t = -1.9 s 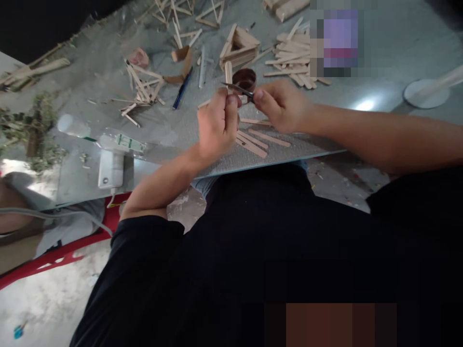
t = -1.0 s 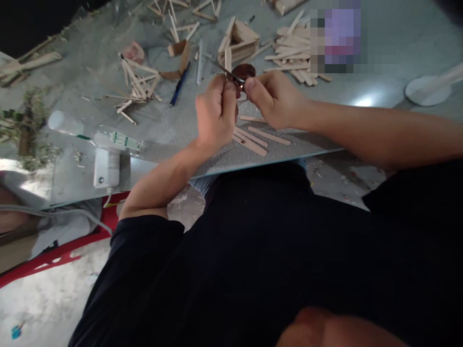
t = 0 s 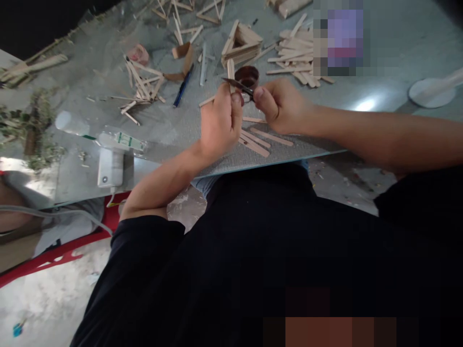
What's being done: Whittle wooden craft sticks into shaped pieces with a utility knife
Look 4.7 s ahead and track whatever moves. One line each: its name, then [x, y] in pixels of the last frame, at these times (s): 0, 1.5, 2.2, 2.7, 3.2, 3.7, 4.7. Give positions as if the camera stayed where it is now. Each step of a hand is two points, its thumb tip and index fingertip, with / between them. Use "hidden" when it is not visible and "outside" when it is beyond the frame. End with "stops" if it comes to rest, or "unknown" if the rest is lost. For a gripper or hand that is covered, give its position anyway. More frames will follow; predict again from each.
wooden craft stick: [231, 75] [222, 62] [228, 69] [233, 73] [237, 73] [218, 62] [228, 69]
left hand: [239, 112]/[238, 103] [230, 84]/[234, 97] [231, 95]/[238, 104] [239, 97]/[236, 107] [245, 99]/[237, 107] [223, 60]/[231, 98] [214, 79]/[240, 107]
right hand: [250, 92]/[268, 112] [253, 87]/[269, 111] [252, 94]/[272, 114] [252, 94]/[271, 116] [250, 93]/[268, 116] [256, 76]/[268, 109] [256, 86]/[263, 122]

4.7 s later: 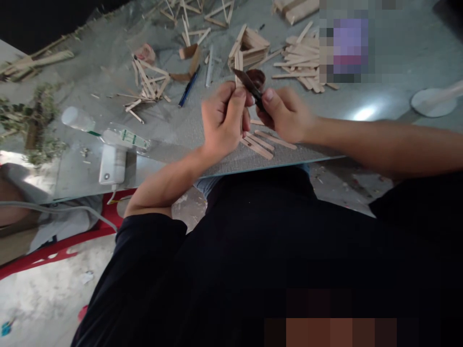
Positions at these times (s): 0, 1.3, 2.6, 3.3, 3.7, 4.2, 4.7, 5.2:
green-handled utility knife: [258, 95] [259, 100] [260, 89] [257, 96] [257, 97] [254, 99] [297, 55] [278, 74]
wooden craft stick: [239, 70] [241, 76] [235, 67] [235, 67] [238, 70] [244, 81] [263, 98] [265, 112]
left hand: [225, 79]/[248, 108] [241, 92]/[248, 112] [223, 75]/[244, 102] [222, 76]/[247, 106] [249, 85]/[252, 111] [239, 96]/[240, 112] [260, 101]/[258, 126] [264, 112]/[259, 131]
right hand: [265, 88]/[269, 124] [263, 92]/[276, 121] [267, 82]/[271, 119] [261, 91]/[271, 119] [261, 92]/[272, 122] [258, 97]/[271, 122] [273, 72]/[275, 99] [254, 101]/[278, 113]

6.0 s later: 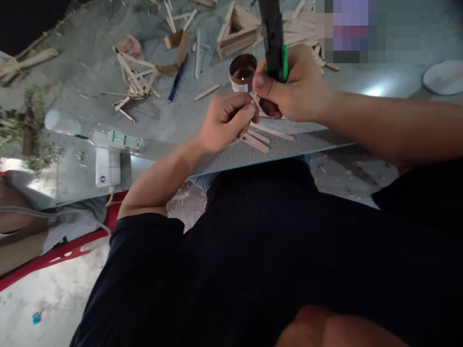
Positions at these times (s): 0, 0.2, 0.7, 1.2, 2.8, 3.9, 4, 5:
green-handled utility knife: [274, 50] [278, 68] [282, 89] [284, 96] hidden [265, 96] stops
wooden craft stick: [255, 98] [253, 99] [263, 106] [262, 107] [196, 59] [234, 98] stops
left hand: [255, 105]/[254, 123] [255, 101]/[251, 120] [255, 114]/[246, 130] [256, 115]/[248, 133] [175, 60]/[210, 77] [228, 100]/[244, 118] [229, 92]/[242, 116] [231, 91]/[235, 118]
right hand: [249, 74]/[262, 99] [252, 97]/[258, 100] [255, 123]/[268, 107] [252, 125]/[267, 107] unknown

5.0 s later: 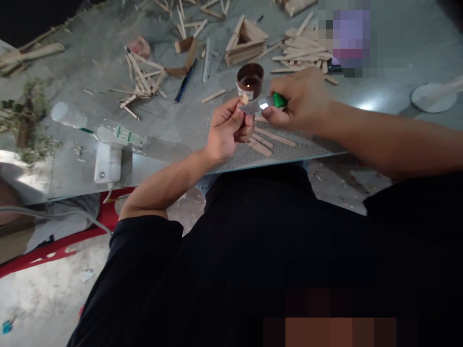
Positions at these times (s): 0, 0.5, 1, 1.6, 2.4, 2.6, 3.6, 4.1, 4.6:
green-handled utility knife: [272, 101] [272, 103] [269, 100] [272, 93] [269, 101] [266, 100] [270, 99] [263, 94] [312, 29]
wooden craft stick: [245, 100] [244, 104] [247, 100] [239, 96] [243, 102] [246, 99] [239, 100] [263, 123] [249, 110]
left hand: [239, 96]/[242, 121] [236, 96]/[245, 125] [245, 94]/[249, 126] [223, 87]/[240, 122] [234, 92]/[248, 121] [237, 91]/[246, 123] [228, 98]/[241, 123] [262, 125]/[259, 141] [243, 95]/[249, 132]
right hand: [255, 113]/[269, 107] [256, 116]/[272, 108] [250, 115]/[266, 106] [255, 107]/[274, 102] [253, 113]/[266, 105] [247, 113]/[262, 102] [248, 108]/[271, 103] [244, 101]/[266, 101] outside/[302, 59]

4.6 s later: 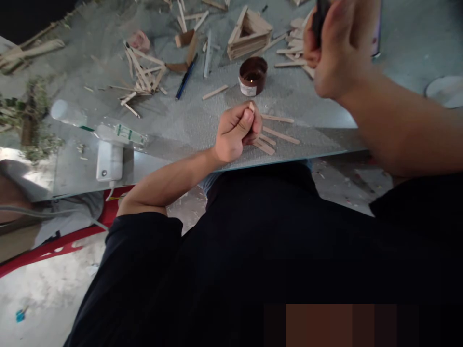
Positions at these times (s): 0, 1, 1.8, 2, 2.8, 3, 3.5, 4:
green-handled utility knife: [320, 17] [291, 41] [268, 106] [268, 105] [279, 123] [278, 120] [279, 116] [280, 107]
wooden craft stick: [251, 107] [190, 51] [231, 106] [232, 102] [219, 86] [225, 88] [218, 87] [228, 88]
left hand: [245, 91]/[251, 130] [184, 50]/[202, 68] [227, 103]/[226, 100] [232, 99]/[227, 100] [224, 80]/[224, 86] [225, 84]/[228, 86] [221, 83]/[218, 89] [237, 84]/[230, 90]
right hand: outside/[308, 51] [301, 38]/[293, 57] [267, 122]/[281, 114] [273, 123]/[278, 116] [279, 117]/[278, 115] [280, 114]/[277, 113] [279, 111]/[280, 111] [278, 110]/[276, 105]

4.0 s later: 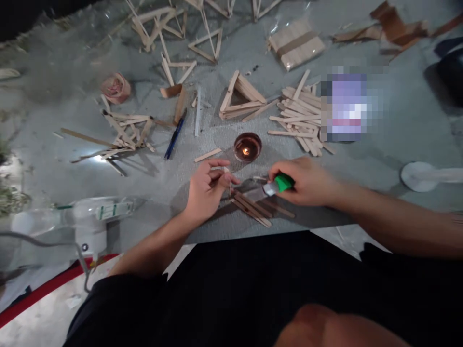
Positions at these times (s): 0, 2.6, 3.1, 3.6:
green-handled utility knife: [277, 184] hidden [284, 157] [282, 156]
wooden craft stick: [261, 178] [246, 171] stops
left hand: [235, 173]/[227, 168] [251, 176]/[241, 170] stops

